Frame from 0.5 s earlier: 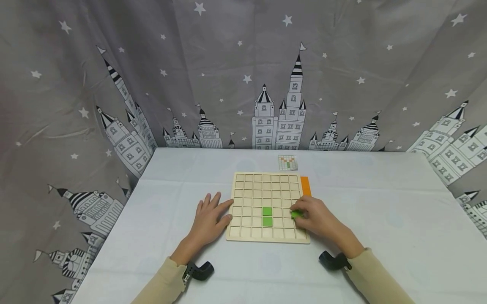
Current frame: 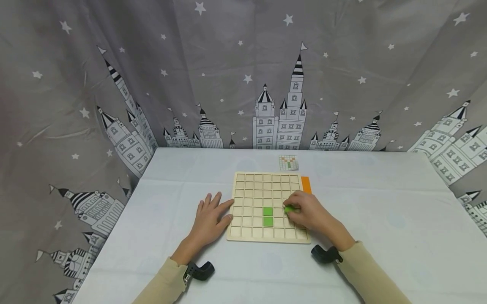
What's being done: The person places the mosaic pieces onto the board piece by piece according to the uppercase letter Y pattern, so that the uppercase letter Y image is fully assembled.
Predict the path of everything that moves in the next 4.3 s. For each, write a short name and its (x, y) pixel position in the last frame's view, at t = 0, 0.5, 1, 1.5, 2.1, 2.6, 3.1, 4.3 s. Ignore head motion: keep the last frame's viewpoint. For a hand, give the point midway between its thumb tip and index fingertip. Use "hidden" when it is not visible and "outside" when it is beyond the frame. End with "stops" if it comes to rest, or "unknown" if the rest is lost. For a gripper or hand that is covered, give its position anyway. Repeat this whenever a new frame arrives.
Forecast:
green square mosaic tile: (289, 209) (278, 204) (274, 202) (269, 200) stops
right hand: (277, 209) (266, 203) (261, 202) (256, 199) stops

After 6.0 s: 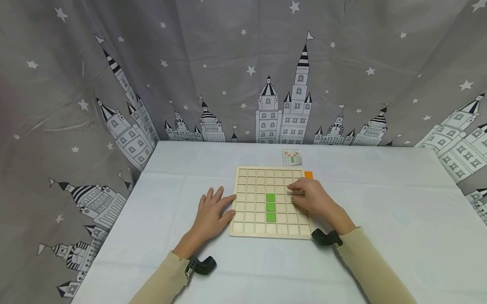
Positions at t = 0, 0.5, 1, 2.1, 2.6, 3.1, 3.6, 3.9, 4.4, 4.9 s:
right hand: (281, 192) (295, 193) (302, 193) (301, 195) stops

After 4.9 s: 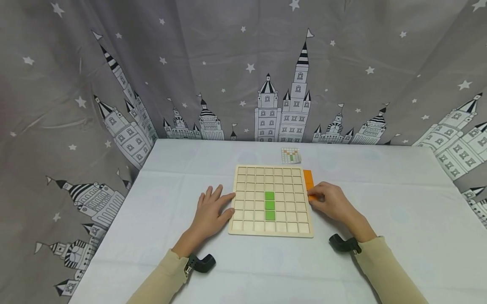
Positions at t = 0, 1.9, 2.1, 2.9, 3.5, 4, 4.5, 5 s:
orange square mosaic tile: (313, 198) (270, 185) (267, 185) (260, 186) stops
right hand: (299, 198) (257, 184) (254, 184) (247, 186) (247, 186) (246, 186) (248, 186) (254, 182)

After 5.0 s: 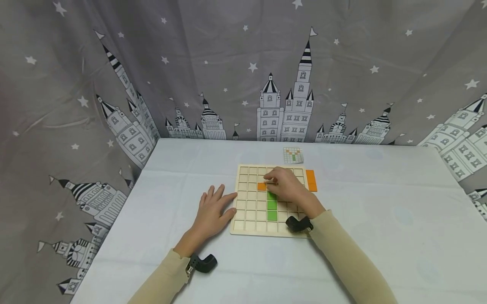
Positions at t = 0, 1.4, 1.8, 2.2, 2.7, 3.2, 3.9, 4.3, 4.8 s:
right hand: (256, 182) (290, 183) (299, 184) (301, 185) (300, 186) stops

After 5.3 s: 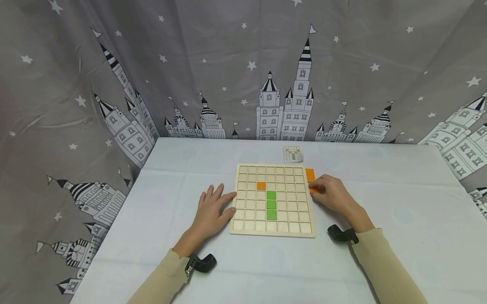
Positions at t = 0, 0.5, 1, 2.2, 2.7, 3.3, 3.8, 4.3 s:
orange square mosaic tile: (313, 190) (313, 190) (309, 188) (292, 183) (280, 179) (269, 178) (261, 174) (254, 175)
right hand: (300, 190) (300, 189) (296, 188) (279, 182) (267, 177) (256, 178) (247, 175) (242, 174)

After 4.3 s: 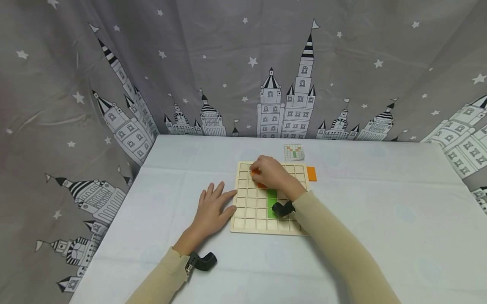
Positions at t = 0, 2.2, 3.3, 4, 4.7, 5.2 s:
right hand: (242, 173) (240, 175) (264, 169) (291, 170) (299, 173) (299, 174)

